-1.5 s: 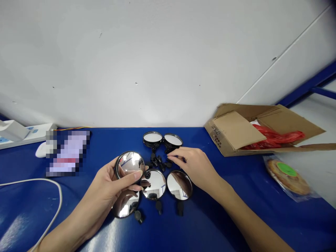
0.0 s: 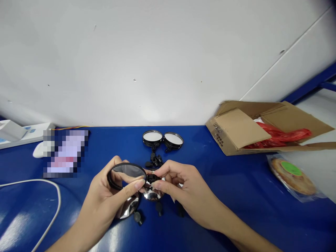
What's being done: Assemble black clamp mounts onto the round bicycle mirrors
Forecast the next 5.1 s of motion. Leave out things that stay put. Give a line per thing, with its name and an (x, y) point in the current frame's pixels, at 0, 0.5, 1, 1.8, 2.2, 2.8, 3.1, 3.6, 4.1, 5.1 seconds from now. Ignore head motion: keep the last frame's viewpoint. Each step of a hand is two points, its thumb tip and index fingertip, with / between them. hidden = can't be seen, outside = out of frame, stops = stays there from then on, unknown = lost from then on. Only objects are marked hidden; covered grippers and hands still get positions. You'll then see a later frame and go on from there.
round black-rimmed bicycle mirror: (128, 175) (132, 176) (130, 176) (137, 195) (140, 195) (174, 172) (182, 183) (182, 185) stops
black clamp mount: (153, 179) (153, 181) (151, 183) (148, 217) (147, 225) (176, 197) (182, 206) (182, 207) (180, 210) (180, 210)
left hand: (147, 177)/(139, 182) (150, 182)/(138, 176) (146, 172)/(138, 171) (151, 189)/(149, 191) (155, 198)/(159, 187) (149, 192)/(154, 174) (149, 212)/(154, 176) (149, 213)/(155, 176) (149, 206)/(152, 174) (150, 195)/(153, 178)
right hand: (151, 181)/(153, 183) (148, 186)/(151, 185) (149, 189)/(150, 183) (145, 222)/(131, 187) (141, 235)/(131, 186) (172, 209)/(165, 153) (179, 218)/(179, 187) (177, 210)/(179, 186) (176, 198)/(174, 176) (171, 147)/(170, 142)

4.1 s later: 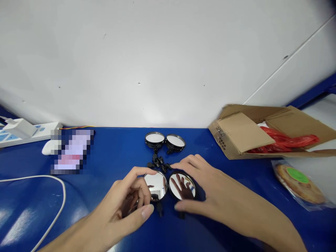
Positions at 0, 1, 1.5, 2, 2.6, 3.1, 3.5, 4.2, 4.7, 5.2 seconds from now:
round black-rimmed bicycle mirror: (175, 141) (175, 141) (175, 141) (180, 138) (134, 165) (130, 176) (130, 178) (131, 178) (130, 181) (130, 182)
black clamp mount: hidden hidden hidden hidden hidden (163, 169) (163, 169) (160, 170) (159, 177) (158, 176)
left hand: (150, 205)/(154, 175) (152, 195)/(155, 178) (152, 198)/(155, 178) (150, 183)/(155, 189) (146, 170)/(146, 169) (149, 178)/(142, 174) (150, 178)/(147, 171) (152, 183)/(151, 185) (153, 183)/(148, 193) (151, 183)/(150, 187)
right hand: (177, 199)/(175, 177) (174, 149)/(172, 144) (177, 146)/(172, 144) (189, 143)/(181, 139) (169, 164)/(160, 160) (171, 164)/(170, 166) (172, 160)/(172, 162) (159, 176)/(164, 170) (159, 179)/(162, 175) (158, 179)/(161, 175)

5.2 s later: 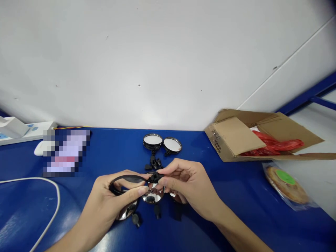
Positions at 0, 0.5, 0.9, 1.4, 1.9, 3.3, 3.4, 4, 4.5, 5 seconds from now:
round black-rimmed bicycle mirror: (129, 183) (128, 184) (127, 183) (126, 187) (127, 189) (130, 188) (130, 188) (136, 176) (138, 179) (142, 184)
black clamp mount: (156, 178) (156, 178) (155, 176) (154, 178) (156, 181) (155, 184) (155, 183) (159, 177) (160, 183) (159, 206)
left hand: (150, 184)/(148, 188) (149, 185)/(148, 185) (148, 184)/(146, 188) (147, 187)/(147, 187) (149, 190)/(147, 191) (157, 190)/(144, 190) (155, 188)/(143, 188) (142, 170)/(142, 164) (143, 171)/(141, 157) (140, 172)/(138, 158)
right hand: (156, 180)/(160, 177) (156, 180)/(158, 176) (155, 178)/(157, 175) (154, 181)/(157, 177) (156, 183)/(159, 180) (155, 187)/(148, 182) (155, 187)/(148, 181) (158, 183)/(154, 177) (158, 188)/(156, 183) (158, 198)/(150, 194)

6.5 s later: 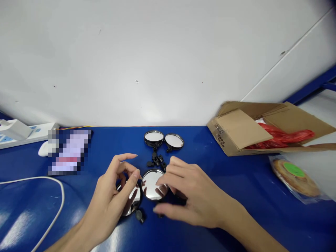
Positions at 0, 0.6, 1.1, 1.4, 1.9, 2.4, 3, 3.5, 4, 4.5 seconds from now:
round black-rimmed bicycle mirror: (174, 141) (174, 141) (173, 148) (175, 149) (174, 151) (169, 149) (147, 172) (137, 164) (135, 168) (133, 174)
black clamp mount: hidden hidden hidden hidden hidden hidden hidden (165, 166) (170, 160) (169, 155)
left hand: (140, 169)/(135, 158) (143, 173)/(138, 160) (146, 173)/(141, 163) (144, 175)/(141, 163) (146, 182)/(145, 171) (147, 182)/(149, 181) (150, 180)/(145, 198) (142, 163)/(144, 169) (142, 167)/(139, 161) (147, 170)/(142, 169)
right hand: (154, 205)/(162, 190) (175, 156)/(172, 145) (170, 158)/(176, 157) (171, 159)/(174, 147) (173, 157)/(174, 145) (175, 152)/(175, 150) (167, 167)/(166, 162) (167, 166)/(167, 165) (171, 162)/(169, 161) (170, 159)/(170, 160)

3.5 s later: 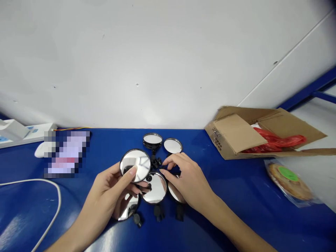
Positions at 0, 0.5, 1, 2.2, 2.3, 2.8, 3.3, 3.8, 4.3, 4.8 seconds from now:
round black-rimmed bicycle mirror: (135, 166) (134, 171) (131, 176) (129, 179) (129, 179) (132, 181) (126, 185) (129, 181) (129, 180) (148, 168)
black clamp mount: (163, 168) (168, 163) (167, 158) (154, 180) (153, 180) (155, 180) (154, 181) (154, 179) (152, 183) (164, 182)
left hand: (141, 165)/(142, 171) (141, 170)/(137, 163) (145, 172)/(141, 171) (143, 182)/(131, 185) (143, 180)/(131, 185) (144, 182)/(133, 186) (136, 179)/(121, 192) (141, 174)/(132, 182) (142, 170)/(134, 175) (139, 169)/(136, 155)
right hand: (165, 168)/(165, 168) (169, 164)/(167, 164) (168, 161)/(168, 162) (149, 189)/(149, 187) (150, 185)/(146, 183) (152, 182)/(146, 183) (150, 181)/(142, 176) (148, 184)/(141, 176) (151, 184)/(147, 181) (161, 179)/(161, 181)

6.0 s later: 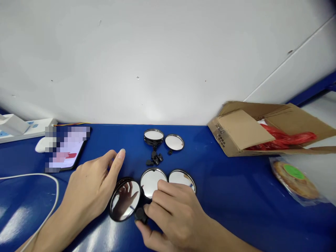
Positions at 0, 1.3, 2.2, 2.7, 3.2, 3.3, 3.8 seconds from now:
round black-rimmed bicycle mirror: (174, 142) (174, 142) (179, 146) (163, 146) (131, 171) (125, 164) (122, 169)
right hand: (143, 213)/(152, 219) (172, 156)/(175, 152) (186, 155)/(182, 154) (177, 159)/(178, 168) (168, 170)/(162, 171) (174, 158)/(167, 155) (170, 161)/(164, 160)

